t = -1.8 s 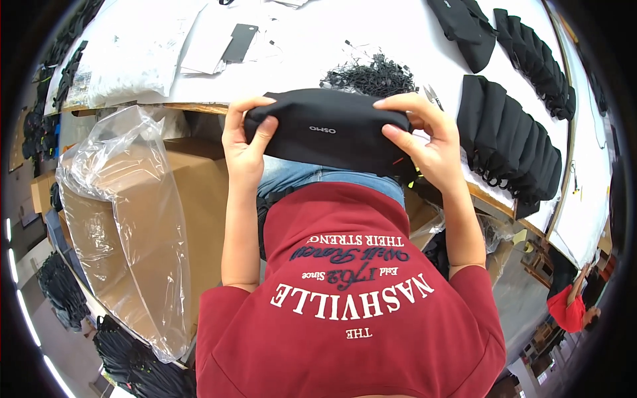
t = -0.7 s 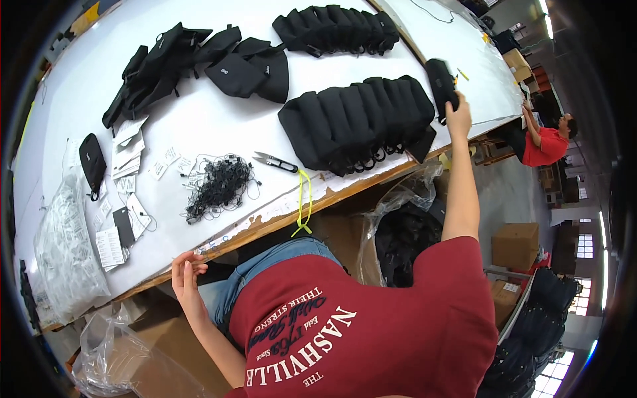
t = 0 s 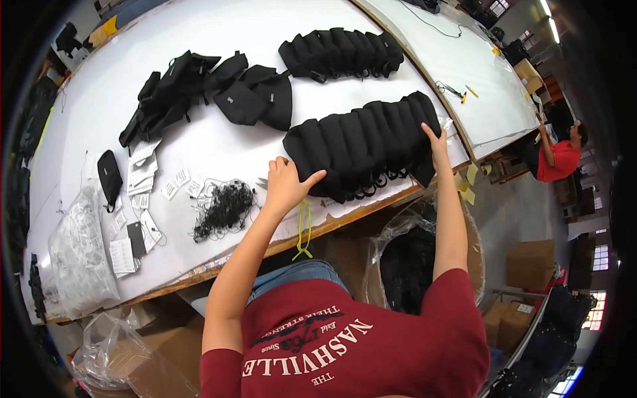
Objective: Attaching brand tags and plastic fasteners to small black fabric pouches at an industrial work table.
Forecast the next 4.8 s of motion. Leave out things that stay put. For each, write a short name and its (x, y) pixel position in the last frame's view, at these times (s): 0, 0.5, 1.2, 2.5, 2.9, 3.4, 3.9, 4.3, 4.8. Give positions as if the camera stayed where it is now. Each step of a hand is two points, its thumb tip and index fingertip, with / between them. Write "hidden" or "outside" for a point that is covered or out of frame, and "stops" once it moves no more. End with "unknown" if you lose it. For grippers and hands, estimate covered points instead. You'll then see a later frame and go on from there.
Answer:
black fabric pouch: (426, 117) (415, 116) (398, 37) hidden hidden hidden hidden hidden hidden
row of stacked black pouches: (358, 147) (364, 137) (343, 42) (339, 53) stops
black and white brand tags: (122, 256) (122, 256) (122, 256) (122, 256) (125, 251) (127, 244) (122, 257) (188, 267) (202, 275)
black plastic string fastener: hidden hidden hidden (267, 207) (273, 196) (330, 182) (271, 197) (231, 241) (220, 250)
left hand: (322, 175)/(293, 162) (341, 151)/(320, 139) (313, 42)/(285, 52) (151, 247)/(135, 240) (149, 245)/(126, 242) (142, 247)/(113, 246) (131, 257)/(113, 256) (214, 268)/(180, 245) (223, 269)/(211, 259)
right hand: (424, 126)/(434, 124) (413, 132)/(415, 126) (393, 36)/(405, 42) (274, 210)/(277, 203) (283, 199)/(286, 195) (331, 184)/(335, 178) (274, 199)/(278, 194) (237, 242)/(238, 239) (228, 255)/(227, 247)

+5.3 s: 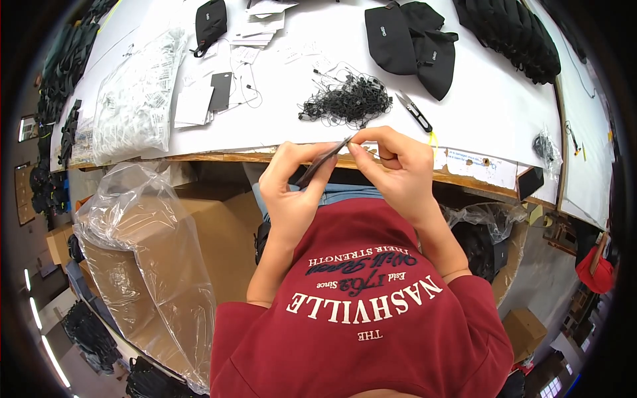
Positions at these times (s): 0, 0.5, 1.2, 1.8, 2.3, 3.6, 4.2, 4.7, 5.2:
black and white brand tags: (322, 161) (338, 191) (393, 140) (400, 152) (364, 194) (321, 181) (326, 191) stops
black plastic string fastener: (349, 140) (355, 160) (393, 120) hidden hidden (306, 168) (325, 169) (331, 167) (336, 166)
black fabric pouch: (389, 40) (389, 40) (389, 40) (365, 32) (312, 115) (306, 120) stops
left hand: (332, 161)/(326, 146) (303, 163)/(345, 165) (392, 102)/(391, 99) (327, 16)/(325, 16) (314, 152)/(326, 144) (304, 173)/(301, 169) (311, 172)/(313, 169) (323, 172)/(322, 170) (332, 175)/(330, 174)
right hand: (357, 148)/(359, 140) (362, 166)/(364, 159) (396, 134)/(396, 142) (398, 158)/(397, 161) (374, 196)/(378, 195) (350, 165)/(347, 156) (338, 173)/(339, 170) (339, 177)/(340, 174) unknown

